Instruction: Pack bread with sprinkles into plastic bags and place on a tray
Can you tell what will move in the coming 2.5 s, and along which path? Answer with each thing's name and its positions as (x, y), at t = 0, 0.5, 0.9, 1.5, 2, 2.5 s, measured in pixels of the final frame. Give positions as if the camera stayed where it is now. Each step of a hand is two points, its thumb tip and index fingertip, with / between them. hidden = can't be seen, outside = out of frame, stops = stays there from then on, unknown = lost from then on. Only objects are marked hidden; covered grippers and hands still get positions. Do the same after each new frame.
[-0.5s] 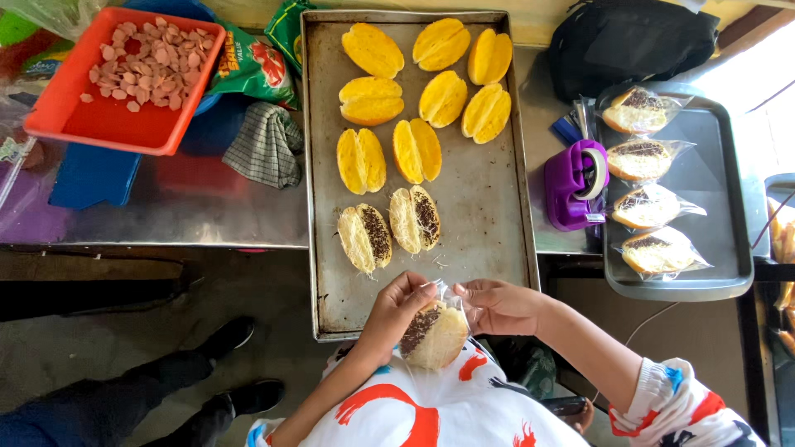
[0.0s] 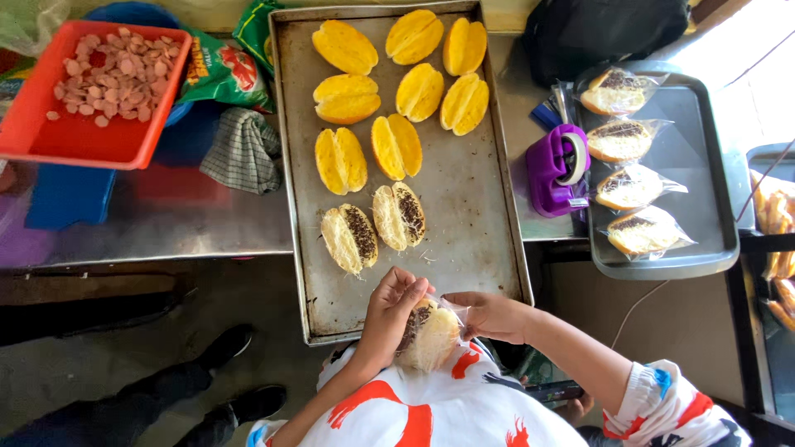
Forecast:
sprinkle bread in clear plastic bag: (430, 333) (415, 307) (406, 310) (434, 351) (442, 399) (447, 410)
left hand: (421, 282)/(414, 291) (395, 248)/(393, 262) (379, 247)/(383, 260) (412, 280)/(407, 294) (430, 320)/(426, 334) (448, 333)/(443, 345)
right hand: (449, 320)/(433, 305) (563, 187)/(567, 190) (586, 213)/(586, 220) (572, 212)/(578, 218) (512, 321)/(501, 334) (466, 386)/(471, 392)

